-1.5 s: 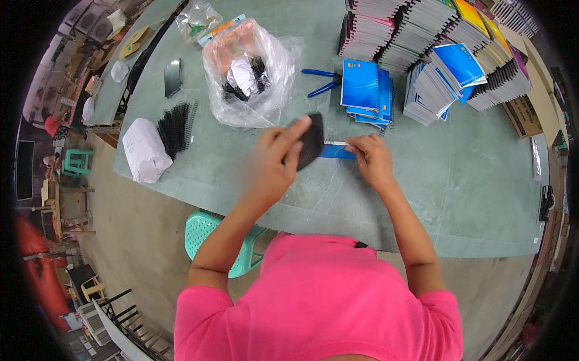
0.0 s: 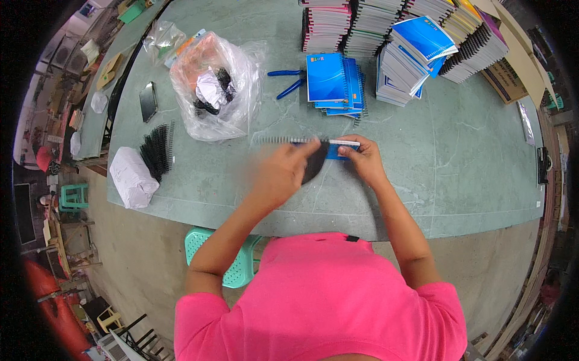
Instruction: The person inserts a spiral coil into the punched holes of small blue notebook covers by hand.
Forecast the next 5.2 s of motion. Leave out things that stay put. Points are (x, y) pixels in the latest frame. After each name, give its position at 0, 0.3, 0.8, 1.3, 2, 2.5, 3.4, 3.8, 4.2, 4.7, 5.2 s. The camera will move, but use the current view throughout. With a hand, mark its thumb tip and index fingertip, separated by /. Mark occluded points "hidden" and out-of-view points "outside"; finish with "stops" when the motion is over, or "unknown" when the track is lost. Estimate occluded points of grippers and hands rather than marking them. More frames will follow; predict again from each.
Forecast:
black rubber sole piece: (314, 162) (316, 164) (317, 189) (317, 189) (312, 176) (308, 163) (315, 190) stops
small blue notebook: (333, 149) (333, 148) (327, 154) (321, 153) (316, 152) (321, 149) (311, 150) (317, 154) (321, 153) (320, 148) (294, 150)
black spiral coil: (291, 140) (291, 143) (300, 154) (289, 154) (282, 148) (286, 142) (299, 145) (305, 150) (308, 148) (304, 145) (298, 143)
left hand: (302, 163)/(314, 140) (304, 164)/(314, 141) (321, 163)/(318, 149) (317, 153)/(310, 146) (300, 178)/(294, 159) (298, 165)/(310, 143) (316, 179)/(320, 162) (322, 164)/(323, 147) (321, 158)/(318, 148) (320, 150)/(321, 136) (336, 156)/(337, 143)
right hand: (338, 151)/(336, 143) (340, 150)/(337, 142) (334, 157)/(328, 148) (330, 157)/(322, 148) (332, 154)/(326, 147) (331, 152)/(328, 145) (328, 154)/(323, 144) (331, 152)/(327, 144) (332, 158)/(330, 148) (336, 151)/(332, 142) (338, 153)/(336, 149)

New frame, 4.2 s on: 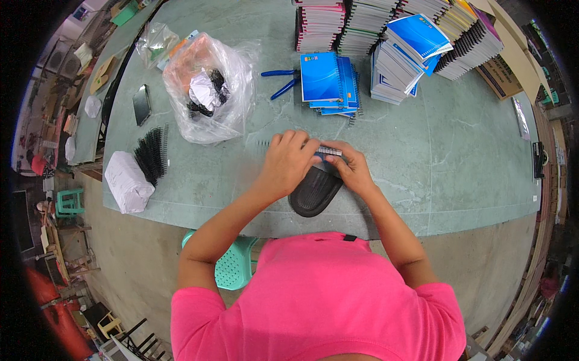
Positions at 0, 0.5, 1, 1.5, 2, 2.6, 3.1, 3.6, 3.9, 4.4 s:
small blue notebook: (317, 153) (315, 148) (290, 150) (289, 151) (334, 134) (314, 78) (336, 81) stops
small blue notebook: (420, 35) (420, 35) (420, 35) (420, 35) (420, 35) (420, 35) (420, 35) (419, 34) (419, 39) (325, 132)
black spiral coil: (303, 148) (299, 145) (293, 143) (293, 144) (328, 127) (294, 72) (315, 75) stops
left hand: (316, 157)/(314, 147) (315, 149)/(317, 135) (332, 155)/(333, 143) (332, 157)/(336, 148) (327, 136)/(317, 121) (310, 80)/(300, 71) (325, 85)/(310, 70) (289, 151)/(291, 142) (281, 160)/(284, 149) (322, 141)/(318, 122)
right hand: (328, 157)/(325, 147) (331, 150)/(328, 142) (333, 152)/(331, 148) (334, 154)/(333, 150) (353, 142)/(351, 135) (360, 97)/(363, 90) (344, 104)/(356, 91) (413, 68)/(414, 44) (423, 61)/(422, 49) (331, 139)/(330, 113)

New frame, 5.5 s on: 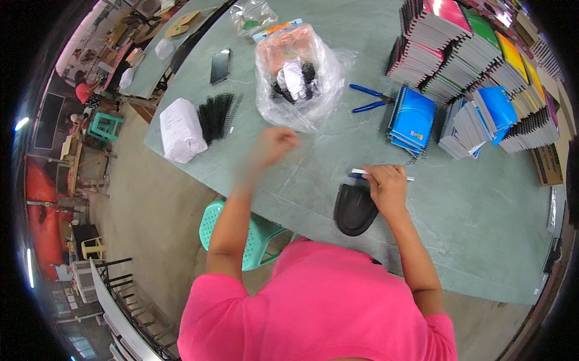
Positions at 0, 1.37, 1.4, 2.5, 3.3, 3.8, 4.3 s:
black rubber sole piece: (356, 209) (356, 209) (356, 209) (356, 209) (360, 177) (367, 190) (378, 200)
small blue notebook: (378, 176) (379, 162) (379, 163) (383, 167) stops
black spiral coil: (276, 141) (326, 159) (327, 159) (338, 156) (353, 150) (374, 152) (376, 160)
left hand: (293, 146)/(293, 141) (340, 159)/(338, 154) (342, 160)/(340, 155) (350, 163)/(347, 152) (351, 170)/(367, 151) (368, 173)/(387, 159) (379, 198)/(391, 188)
right hand: (368, 176)/(366, 170) (362, 157)/(360, 152) (363, 158)/(360, 153) (359, 162)/(363, 150) (392, 172)/(392, 165) (390, 181)/(389, 172) (390, 180)/(389, 169)

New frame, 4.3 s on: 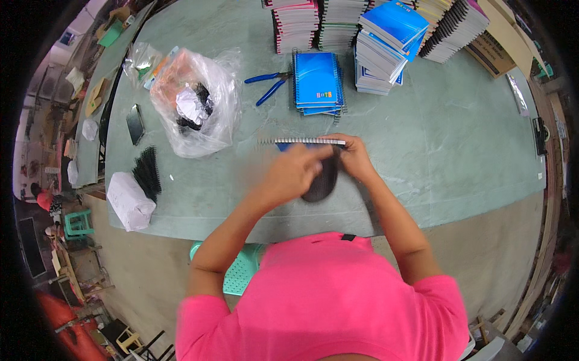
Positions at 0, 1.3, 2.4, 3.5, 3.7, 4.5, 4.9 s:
black rubber sole piece: (321, 176) (312, 208) stops
small blue notebook: (311, 145) (297, 156) (311, 75) stops
small blue notebook: (395, 22) (395, 22) (398, 24) (307, 177) (309, 153) (303, 146) (305, 151)
black spiral coil: (297, 141) (293, 152) (328, 78) stops
black spiral coil: hidden hidden hidden (172, 160) (176, 163) (135, 176) (267, 172)
left hand: (319, 176)/(326, 159) (336, 154)/(337, 146) (310, 111)/(309, 85) (172, 175)/(165, 176) (170, 176)/(164, 178) (140, 170)/(138, 168) (275, 177)/(270, 144)
right hand: (325, 151)/(319, 141) (333, 154)/(333, 149) (395, 57)/(397, 27) (309, 164)/(309, 161) (311, 153)/(307, 147) (298, 149)/(294, 144) (291, 154)/(289, 148)

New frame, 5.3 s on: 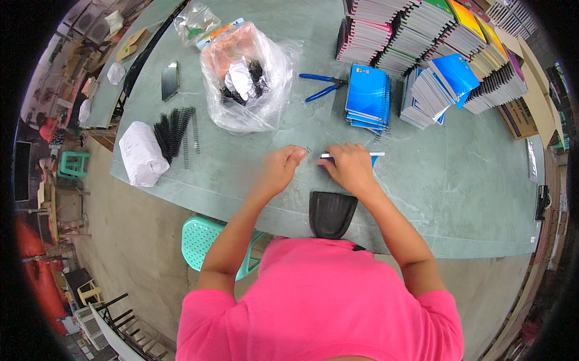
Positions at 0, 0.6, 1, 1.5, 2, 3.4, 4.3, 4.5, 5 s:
black rubber sole piece: (332, 214) (332, 214) (332, 214) (332, 214) (329, 167) (344, 182) (339, 212) stops
small blue notebook: (351, 160) (350, 164) (349, 164) (350, 161) (356, 151) (343, 159) (345, 163) (345, 163) (337, 159)
black spiral coil: (299, 153) (307, 157) (303, 155) (300, 156) (308, 139) (325, 148) (333, 157) (333, 157) (330, 151)
left hand: (307, 162)/(305, 153) (315, 157)/(312, 151) (312, 161)/(309, 147) (313, 165)/(309, 153) (321, 164)/(328, 141) (337, 165)/(348, 150) (337, 166)/(336, 154) (341, 165)/(338, 156) (303, 157)/(299, 149)
right hand: (325, 161)/(333, 158) (324, 159)/(324, 152) (321, 160)/(324, 151) (326, 162)/(330, 150) (360, 153)/(360, 145) (353, 168)/(349, 154) (359, 165)/(357, 154) (356, 167)/(355, 158) (352, 162)/(350, 153)

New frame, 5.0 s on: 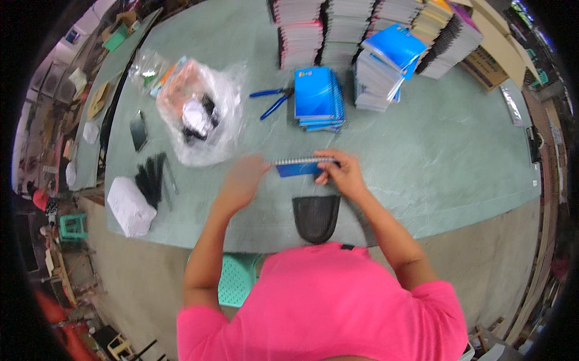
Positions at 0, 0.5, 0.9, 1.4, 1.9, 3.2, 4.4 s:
small blue notebook: (303, 167) (289, 166) (294, 163) (306, 166) (307, 165) (316, 94) (316, 94)
small blue notebook: (395, 46) (395, 46) (395, 46) (395, 46) (395, 46) (395, 46) (420, 78)
black spiral coil: (294, 162) (282, 166) (287, 161) (298, 167) (293, 163) (296, 96) (296, 96)
left hand: (267, 176)/(262, 169) (261, 169)/(258, 160) (278, 168)/(270, 147) (306, 168)/(302, 156) (305, 170)/(304, 155) (269, 165)/(264, 157) (182, 183)/(173, 189)
right hand: (318, 166)/(314, 158) (316, 161)/(310, 154) (313, 158)/(308, 145) (311, 166)/(306, 157) (316, 163)/(312, 158) (333, 97)/(332, 83) (410, 52)/(411, 49)

